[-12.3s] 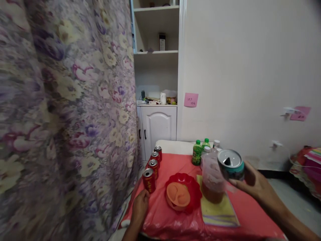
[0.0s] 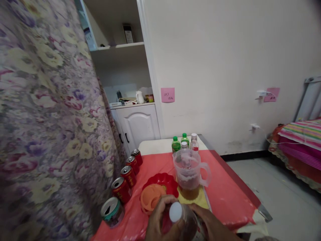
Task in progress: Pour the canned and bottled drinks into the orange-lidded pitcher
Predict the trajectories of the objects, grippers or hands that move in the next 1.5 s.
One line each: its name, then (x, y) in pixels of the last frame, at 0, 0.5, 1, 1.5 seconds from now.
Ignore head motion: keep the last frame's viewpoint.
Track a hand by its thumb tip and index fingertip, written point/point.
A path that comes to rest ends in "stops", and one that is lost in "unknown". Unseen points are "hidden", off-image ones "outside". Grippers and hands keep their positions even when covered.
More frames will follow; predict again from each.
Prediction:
white bottle cap: (176, 212) (162, 204) (148, 192) (142, 203)
left hand: (181, 219)/(177, 204) (164, 205)/(161, 196) (150, 192)/(148, 184) (141, 204)/(140, 197)
right hand: outside/(179, 215) outside/(179, 208) outside/(181, 209) outside/(183, 205)

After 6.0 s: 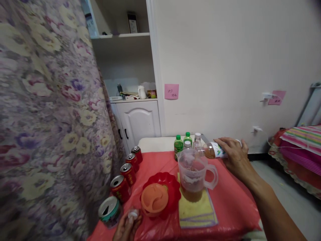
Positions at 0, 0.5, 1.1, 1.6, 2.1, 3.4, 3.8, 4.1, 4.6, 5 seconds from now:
clear tea bottle with white label: (217, 150) (216, 151) (217, 150) (218, 150) (217, 151) (225, 149) (224, 148) (223, 146) stops
right hand: (227, 153)/(215, 142) (228, 154)/(215, 142) (229, 154)/(215, 142) (230, 153)/(216, 142) (229, 153)/(215, 142) (234, 151)/(221, 140) (235, 150)/(221, 138) (235, 149)/(220, 136) (235, 146)/(221, 135) (236, 146)/(221, 135)

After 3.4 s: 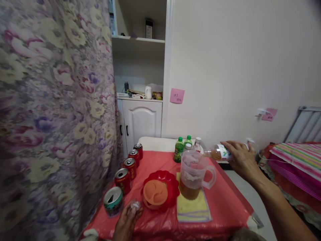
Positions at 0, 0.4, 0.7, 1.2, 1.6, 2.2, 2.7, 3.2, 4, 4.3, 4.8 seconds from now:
clear tea bottle with white label: (224, 153) (224, 151) (223, 149) (223, 148) (223, 148) (219, 148) (218, 147) (216, 147) (207, 145) (202, 144) (203, 146)
white bottle cap: (135, 206) (135, 206) (135, 206) (135, 206) (135, 206) (135, 206) (136, 205) (136, 205) (135, 205) (133, 210) (134, 218)
left hand: (135, 207)/(134, 203) (135, 208)/(134, 202) (134, 208)/(134, 202) (134, 208)/(134, 204) (134, 209)/(134, 204) (135, 207)/(134, 203) (135, 207)/(135, 202) (136, 207)/(135, 201) (134, 206)/(134, 200) (132, 212)/(133, 206) (133, 220)/(133, 213)
right hand: (232, 154)/(221, 144) (233, 154)/(222, 142) (233, 153)/(221, 141) (234, 150)/(222, 140) (234, 150)/(222, 140) (230, 149)/(217, 140) (227, 149)/(213, 140) (227, 147)/(211, 140) (208, 143)/(199, 141) (203, 145)/(197, 143) (203, 144)/(196, 142)

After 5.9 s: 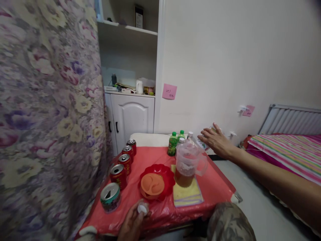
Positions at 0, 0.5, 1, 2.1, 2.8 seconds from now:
clear tea bottle with white label: (205, 142) (208, 143) (195, 179) (185, 209) (182, 212)
white bottle cap: (142, 209) (146, 209) (151, 205) (172, 199) (169, 200)
left hand: (142, 209)/(141, 203) (145, 209)/(144, 202) (150, 208)/(150, 199) (177, 200)/(175, 201) (171, 203)/(169, 192)
right hand: (209, 139)/(198, 137) (215, 142)/(203, 137) (198, 193)/(191, 167) (191, 232)/(178, 200) (188, 237)/(175, 202)

